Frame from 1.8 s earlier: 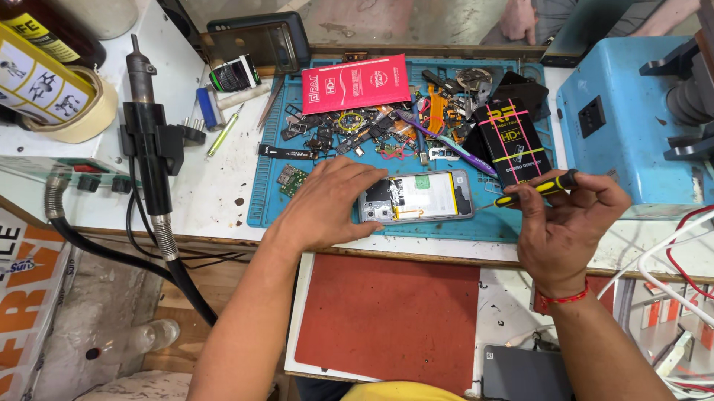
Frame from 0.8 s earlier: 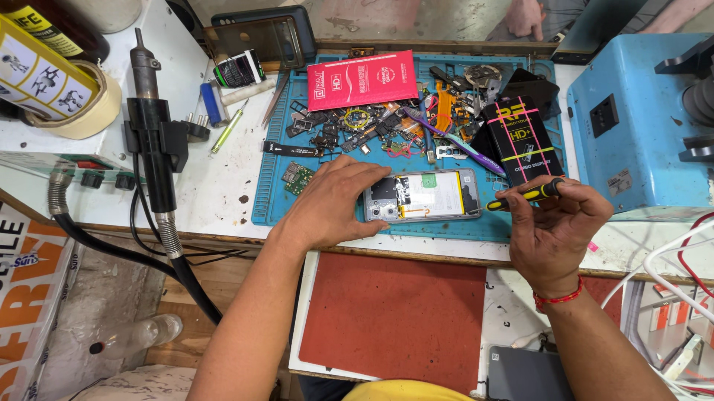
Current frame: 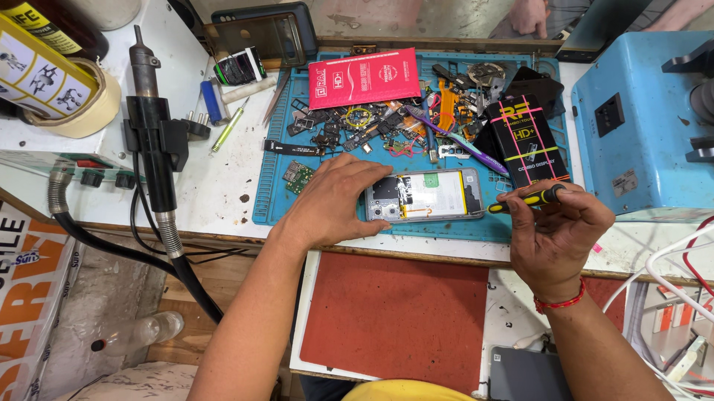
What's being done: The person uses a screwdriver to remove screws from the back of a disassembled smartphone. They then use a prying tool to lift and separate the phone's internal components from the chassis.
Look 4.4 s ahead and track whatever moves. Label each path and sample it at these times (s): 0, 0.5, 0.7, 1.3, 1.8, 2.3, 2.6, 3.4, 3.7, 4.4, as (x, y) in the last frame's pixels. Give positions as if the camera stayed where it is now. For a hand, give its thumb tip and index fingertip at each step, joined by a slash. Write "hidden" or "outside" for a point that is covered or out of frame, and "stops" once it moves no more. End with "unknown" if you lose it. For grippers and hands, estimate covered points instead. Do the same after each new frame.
yellow and black screwdriver: (522, 200) (506, 193) (490, 187) (501, 183) (488, 180) (488, 182) (506, 177) (535, 192) (531, 198) (522, 201)
left hand: (381, 230)/(386, 171) (397, 225)/(402, 178) (460, 218)/(469, 168) (504, 191)/(511, 162) (494, 199)/(495, 165) (487, 202)/(481, 160) (459, 226)/(464, 210) (463, 209)/(458, 205) (472, 208)/(464, 199) (348, 197)/(338, 191)
right hand: (513, 203)/(559, 195) (483, 204)/(518, 179) (486, 199)/(512, 160) (476, 206)/(520, 166) (470, 226)/(499, 163) (463, 211)/(501, 161) (490, 190)/(506, 165) (525, 196)/(546, 182) (527, 203)/(540, 191) (519, 206)/(526, 193)

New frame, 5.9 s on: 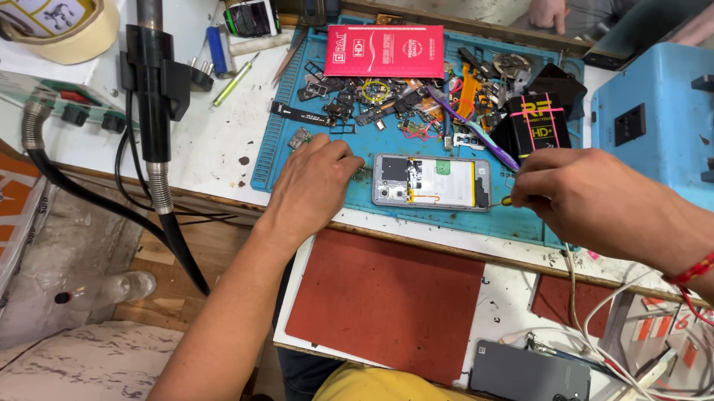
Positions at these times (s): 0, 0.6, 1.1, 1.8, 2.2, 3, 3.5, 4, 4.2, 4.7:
yellow and black screwdriver: (515, 200) (524, 192) (525, 187) (565, 182) (551, 182) (539, 182) (521, 174) (527, 168) (532, 167) (527, 161)
left hand: (342, 171)/(359, 161) (389, 207)/(403, 193) (477, 218)/(480, 203) (490, 209)/(480, 203) (389, 161)/(384, 158) (353, 162)/(348, 157) (357, 158)/(354, 155) (341, 163)/(352, 157) (344, 167)/(348, 164) (461, 192)/(460, 184)
right hand: (524, 206)/(516, 197) (523, 195)/(540, 189) (505, 204)/(509, 170) (565, 194)/(577, 170) (553, 189)/(557, 175) (526, 187)/(549, 172) (522, 180)/(502, 175) (524, 177)/(527, 167) (524, 172)/(544, 162) (515, 172)/(514, 153)

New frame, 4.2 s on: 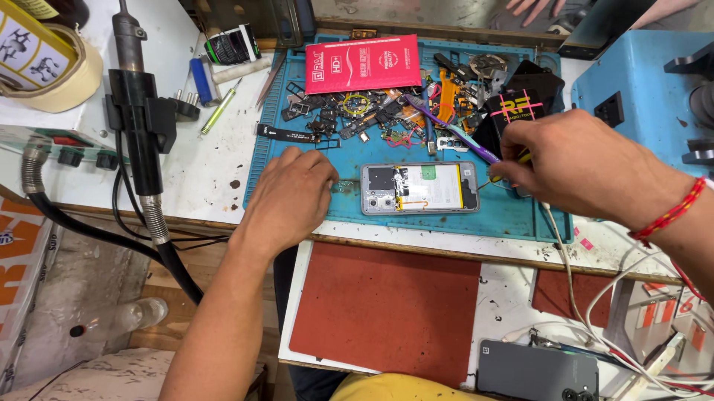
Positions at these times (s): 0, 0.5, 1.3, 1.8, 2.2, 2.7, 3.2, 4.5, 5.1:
yellow and black screwdriver: (509, 168) (501, 164) (534, 157) (517, 160) (514, 163) (513, 163) (497, 157) (503, 147) (510, 146)
left hand: (326, 185)/(330, 182) (442, 200)/(441, 192) (480, 188)/(470, 185) (337, 180)/(329, 176) (333, 182)/(326, 178) (339, 179)/(334, 176) (333, 183)/(333, 174) (332, 176)/(331, 163) (466, 186)/(465, 180)
right hand: (502, 174)/(520, 162) (491, 176)/(488, 157) (537, 167)/(541, 139) (520, 169)/(526, 152) (517, 171)/(525, 156) (517, 171)/(522, 156) (498, 161)/(511, 156) (503, 161)/(504, 142) (508, 162)/(509, 141)

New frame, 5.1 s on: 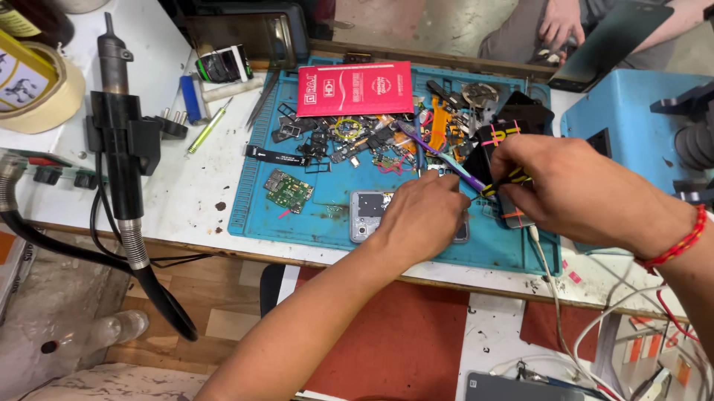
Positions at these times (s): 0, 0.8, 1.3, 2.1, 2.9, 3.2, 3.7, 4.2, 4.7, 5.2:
yellow and black screwdriver: (504, 182) (516, 184) (508, 183) (491, 176) (484, 173) (485, 167) (483, 175) (485, 168) (516, 176) (527, 200)
left hand: (460, 216)/(458, 209) (369, 202)/(361, 194) (337, 206)/(332, 201) (335, 210)/(343, 194) (423, 213)/(423, 196) (459, 221)/(444, 202) (464, 222)/(451, 198) (463, 218)/(449, 200) (455, 193)/(455, 190) (460, 201)/(453, 190)
right hand: (502, 198)/(504, 176) (514, 191)/(520, 177) (513, 187)/(514, 174) (478, 189)/(485, 172) (486, 175)/(513, 166) (482, 177)/(497, 161) (481, 174)/(483, 157) (487, 175)/(484, 157) (525, 186)/(511, 162) (526, 209)/(533, 193)

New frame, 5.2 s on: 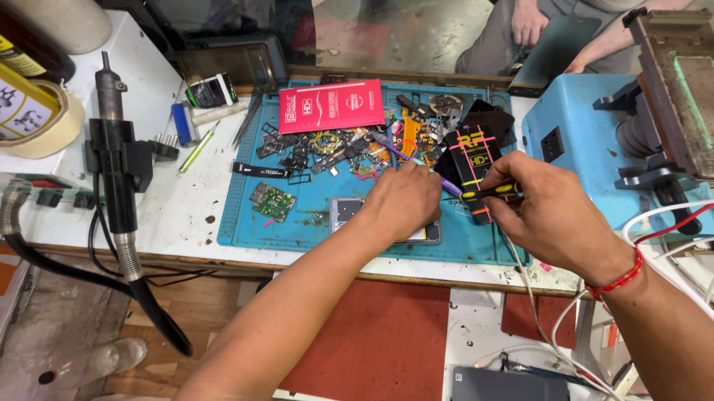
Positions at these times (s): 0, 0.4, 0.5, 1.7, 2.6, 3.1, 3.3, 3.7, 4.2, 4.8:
yellow and black screwdriver: (489, 192) (485, 195) (484, 195) (471, 197) (451, 187) (440, 185) (452, 182) (454, 186) (444, 183) (441, 181)
left hand: (434, 200)/(428, 191) (424, 209)/(419, 201) (425, 211)/(421, 202) (304, 212)/(304, 205) (309, 212)/(309, 203) (308, 214)/(309, 206) (310, 216)/(309, 209) (311, 223)/(312, 212) (312, 226)/(311, 210) (315, 219)/(308, 206)
right hand: (488, 200)/(493, 185) (484, 201)/(494, 190) (483, 200)/(493, 189) (469, 202)/(480, 193) (452, 192)/(465, 188) (437, 197)/(430, 184) (451, 188)/(462, 174) (457, 192)/(472, 184) (433, 193)/(435, 178) (442, 194)/(431, 183)

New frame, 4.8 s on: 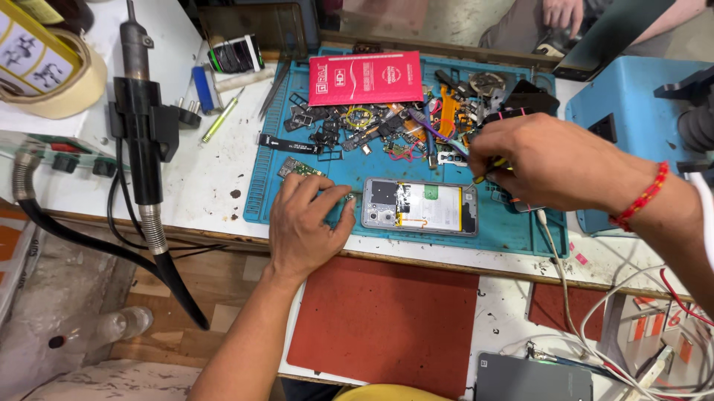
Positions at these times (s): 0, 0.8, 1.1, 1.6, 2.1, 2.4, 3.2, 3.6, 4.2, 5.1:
yellow and black screwdriver: (491, 168) (499, 169) (503, 175) (531, 181) (521, 190) (519, 197) (485, 188) (482, 187) (500, 179) (489, 181)
left hand: (351, 202)/(346, 188) (457, 195)/(462, 193) (463, 197)/(462, 194) (460, 190)/(455, 188) (448, 198)/(439, 181) (374, 188)/(361, 187) (353, 186)/(341, 189) (349, 186)/(338, 190) (349, 175)/(330, 192) (447, 234)/(431, 184)
right hand: (491, 183)/(479, 170) (497, 173)/(507, 144) (511, 183)/(509, 163) (533, 189)/(545, 170) (522, 200)/(539, 186) (519, 204)/(520, 192) (487, 190)/(494, 188) (487, 193)/(477, 179) (497, 186)/(503, 150) (482, 185)/(493, 171)

